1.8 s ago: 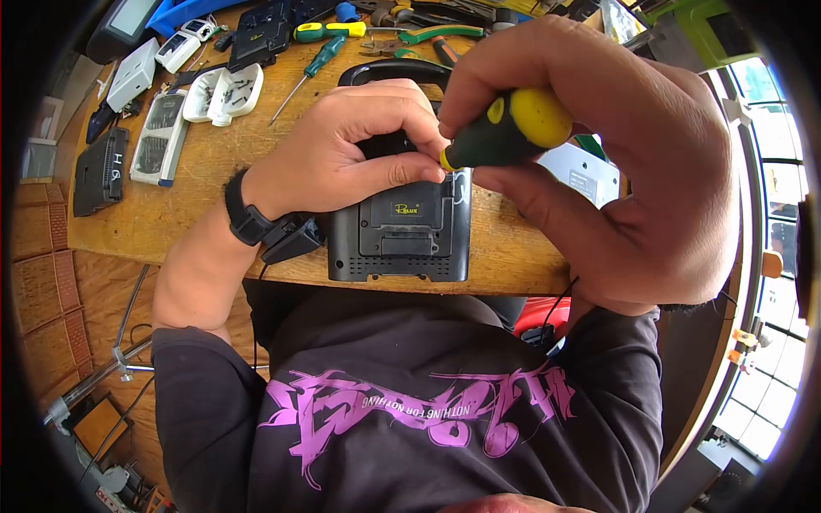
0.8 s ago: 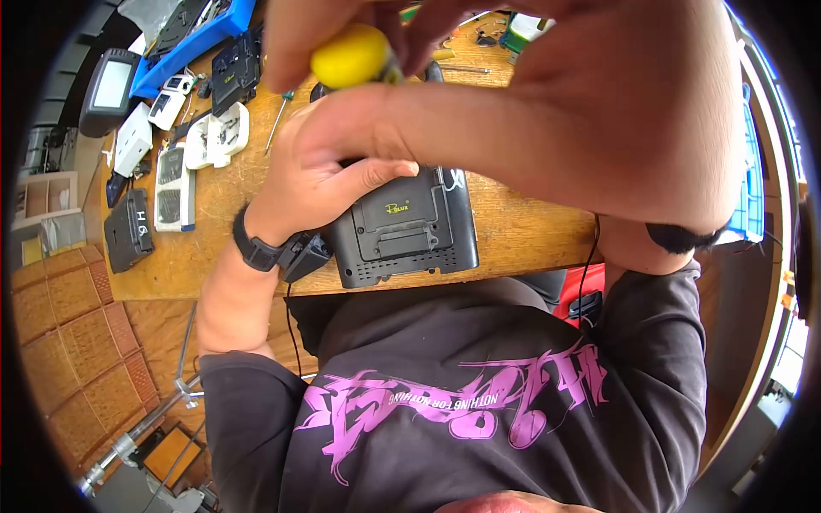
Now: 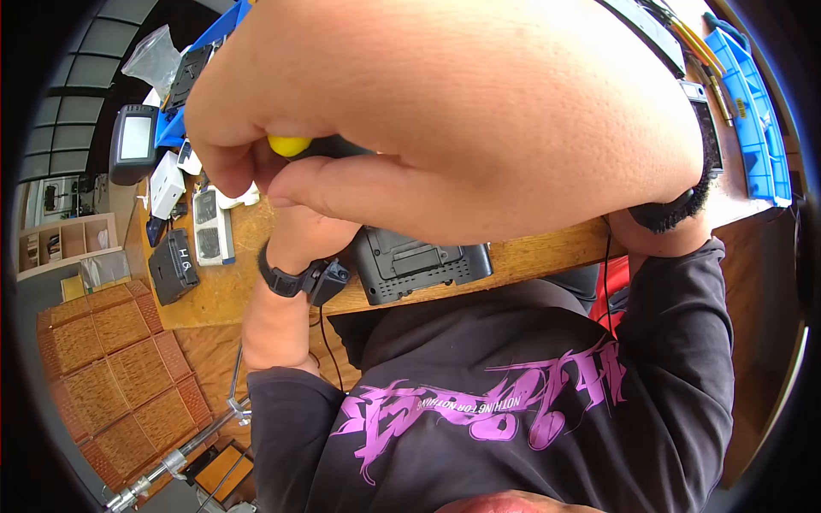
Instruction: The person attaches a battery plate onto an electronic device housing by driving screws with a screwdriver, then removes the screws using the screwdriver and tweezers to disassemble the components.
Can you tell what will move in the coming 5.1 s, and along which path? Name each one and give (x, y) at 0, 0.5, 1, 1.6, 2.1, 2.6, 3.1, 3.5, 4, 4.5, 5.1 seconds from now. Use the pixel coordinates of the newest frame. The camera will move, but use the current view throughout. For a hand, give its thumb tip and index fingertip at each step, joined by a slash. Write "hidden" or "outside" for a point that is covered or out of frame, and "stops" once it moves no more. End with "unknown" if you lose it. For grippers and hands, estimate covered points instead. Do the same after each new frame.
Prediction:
green and yellow screwdriver: (301, 146) (302, 165) hidden hidden hidden hidden hidden hidden hidden (264, 185) hidden
left hand: (378, 210)/(372, 171) (386, 202)/(383, 166) (377, 211)/(375, 180) (374, 207)/(373, 182) (375, 188)/(375, 169) (379, 180)/(371, 167) (386, 183)/(368, 161) (367, 197)/(367, 173) (378, 202)/(381, 182) (379, 195)/(381, 178) (385, 212)/(384, 178)
right hand: (381, 163)/(363, 110) (382, 159)/(367, 104) (389, 151)/(376, 96) (388, 147)/(378, 91) (397, 141)/(389, 86) (408, 137)/(400, 85) (406, 146)/(398, 96) (397, 154)/(384, 104) (382, 159)/(368, 109) (380, 163)/(363, 114) (345, 170)/(323, 117)

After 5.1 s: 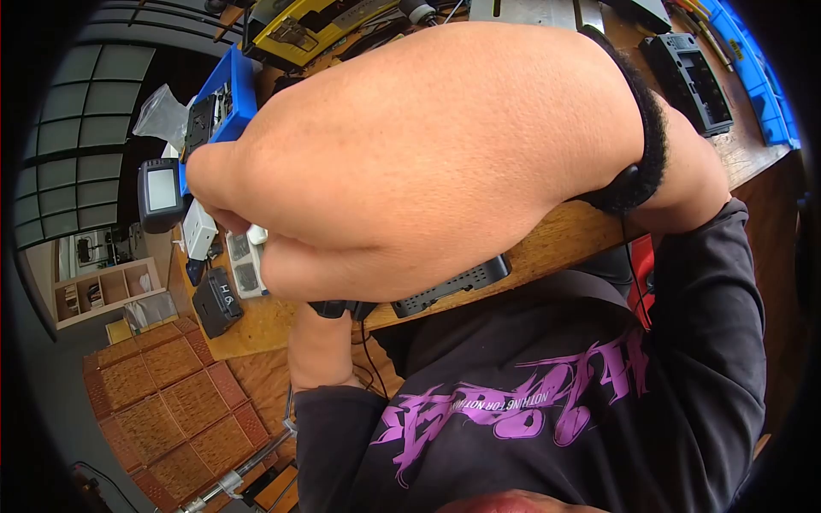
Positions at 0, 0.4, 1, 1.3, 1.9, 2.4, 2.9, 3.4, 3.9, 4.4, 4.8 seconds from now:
green and yellow screwdriver: hidden hidden (287, 202) (308, 197) (320, 194) (294, 219) (340, 182) (319, 271) (337, 268) (337, 306) (314, 309)
left hand: (401, 228)/(394, 196) (407, 238)/(397, 182) (387, 227)/(382, 175) (379, 232)/(372, 172) (340, 207)/(354, 179) (343, 204)/(358, 183) (346, 202)/(361, 182) (357, 207)/(356, 190) (353, 210)/(352, 191) (357, 208)/(358, 186) (358, 206)/(358, 185)

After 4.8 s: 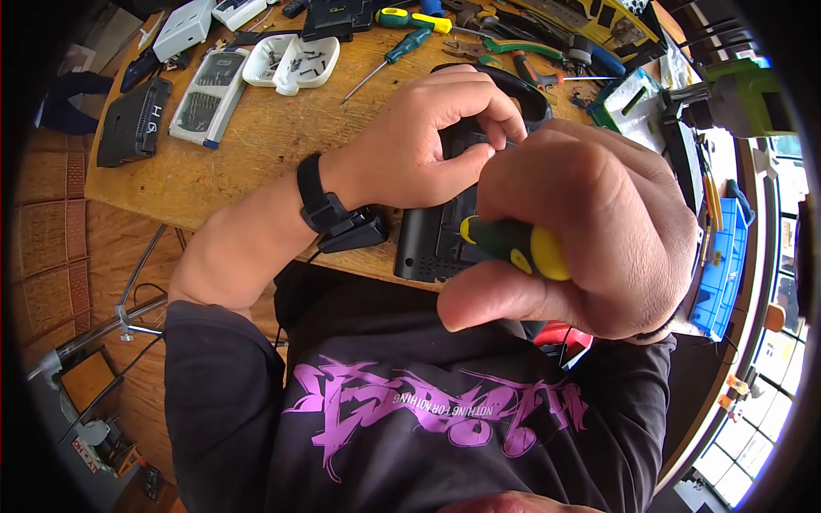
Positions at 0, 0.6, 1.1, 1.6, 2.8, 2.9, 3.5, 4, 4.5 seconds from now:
green and yellow screwdriver: (503, 241) (537, 205) (519, 204) (501, 240) (485, 244) (487, 231) (490, 217) (491, 238) (490, 252)
left hand: (482, 147)/(511, 135) (480, 150)/(506, 135) (482, 151)/(506, 133) (479, 147)/(506, 136) (477, 158)/(506, 140) (463, 181)/(500, 164) (455, 230)/(462, 221) (456, 237)/(451, 215) (450, 253)/(446, 226)
right hand: (449, 323)/(496, 192) (531, 226)/(560, 128) (487, 233)/(500, 162) (463, 275)/(493, 198) (451, 338)/(460, 211) (456, 320)/(464, 197) (462, 310)/(492, 137) (511, 344)/(523, 207) (512, 347)/(548, 222)

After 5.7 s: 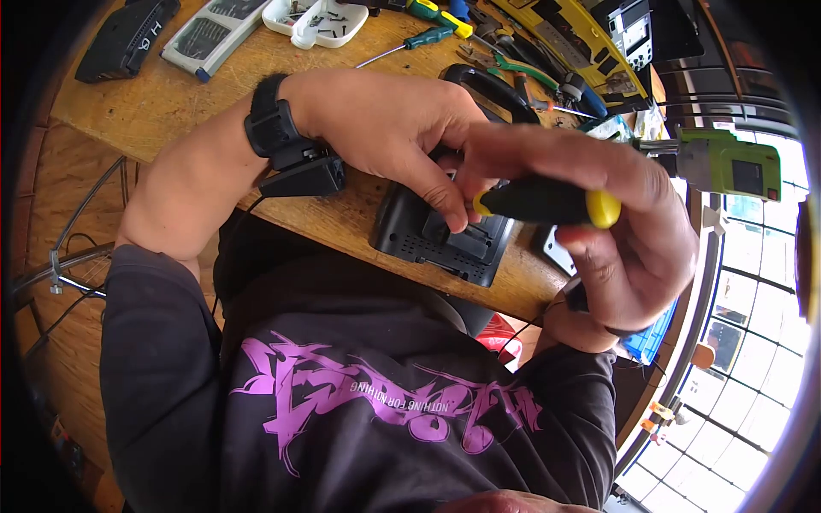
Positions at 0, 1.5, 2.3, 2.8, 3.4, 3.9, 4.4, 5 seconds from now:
green and yellow screwdriver: (532, 201) (651, 200) (629, 177) (629, 174) (592, 168) (568, 163) (544, 155) (544, 155)
slim teal-handled screwdriver: (405, 45) (405, 45) (405, 45) (405, 45) (405, 45) (411, 45) (521, 84) (548, 198)
left hand: (461, 230)/(480, 207) (449, 270)/(568, 104) (447, 245)/(552, 115) (443, 240)/(543, 114) (512, 199)/(555, 106) (415, 52)/(424, 33) (509, 93)/(526, 76) (465, 212)/(484, 204)
right hand: (574, 233)/(546, 138) (672, 230)/(675, 185) (660, 194)/(652, 161) (658, 185)/(652, 158) (609, 143)/(616, 134) (557, 151)/(588, 134) (591, 138)/(603, 115) (564, 214)/(564, 158)

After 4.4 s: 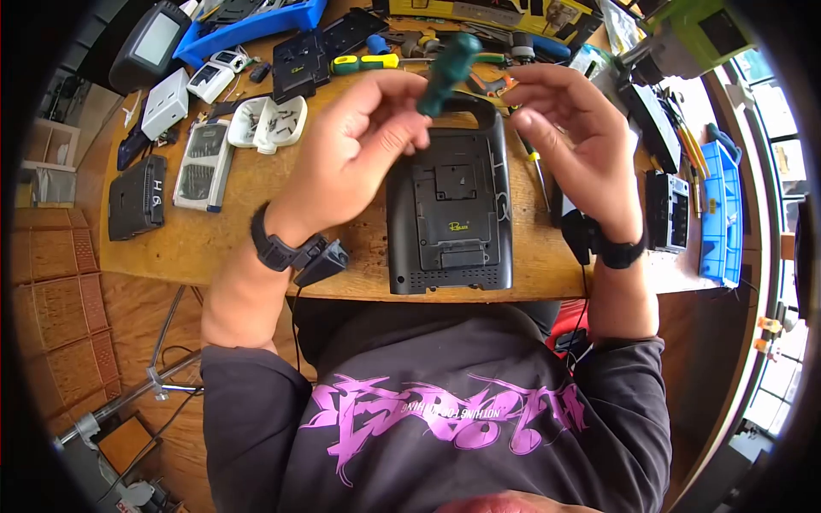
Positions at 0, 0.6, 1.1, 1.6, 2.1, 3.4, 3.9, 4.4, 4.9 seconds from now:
slim teal-handled screwdriver: (436, 95) (457, 211) (445, 222) (436, 228) (431, 243) (416, 241) (416, 242) (410, 249) (375, 265)
left hand: (416, 121)/(425, 92) (423, 247)/(435, 234) (423, 251)/(433, 238) (417, 254)/(429, 245) (416, 268)/(437, 245) (419, 260)/(446, 246) (419, 263)/(441, 241) (414, 255)/(428, 242) (423, 219)/(442, 209)
right hand: (516, 109)/(522, 74) (474, 225)/(446, 175) (471, 229)/(440, 183) (461, 242)/(435, 193) (440, 273)/(415, 213) (461, 213)/(443, 184) (460, 213)/(424, 190) (402, 286)/(393, 235) (432, 178)/(437, 258)

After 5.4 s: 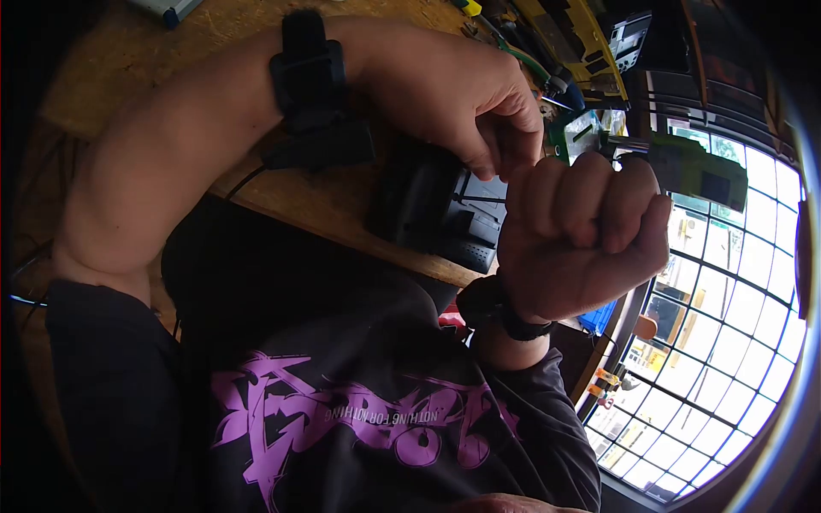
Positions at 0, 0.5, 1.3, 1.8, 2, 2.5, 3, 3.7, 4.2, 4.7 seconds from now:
slim teal-handled screwdriver: (539, 205) (535, 207) (568, 220) (575, 221) (587, 228) (596, 222) (618, 234) (624, 241) (605, 253) (607, 186)
left hand: (491, 175)/(519, 172) (497, 179)/(522, 180) (494, 173)/(526, 171) (513, 147)/(544, 126) (502, 161)/(548, 133) (452, 225)/(539, 163) (461, 217)/(545, 160) (453, 225)/(567, 162) (455, 231)/(573, 139) (467, 231)/(580, 155)
right hand: (676, 203)/(614, 240) (688, 210)/(610, 242) (686, 232)/(585, 264) (677, 229)/(618, 205) (672, 227)/(643, 219) (671, 215)/(628, 221) (678, 225)/(603, 245) (673, 252)/(583, 227) (656, 238)/(617, 225) (606, 182)/(608, 181)

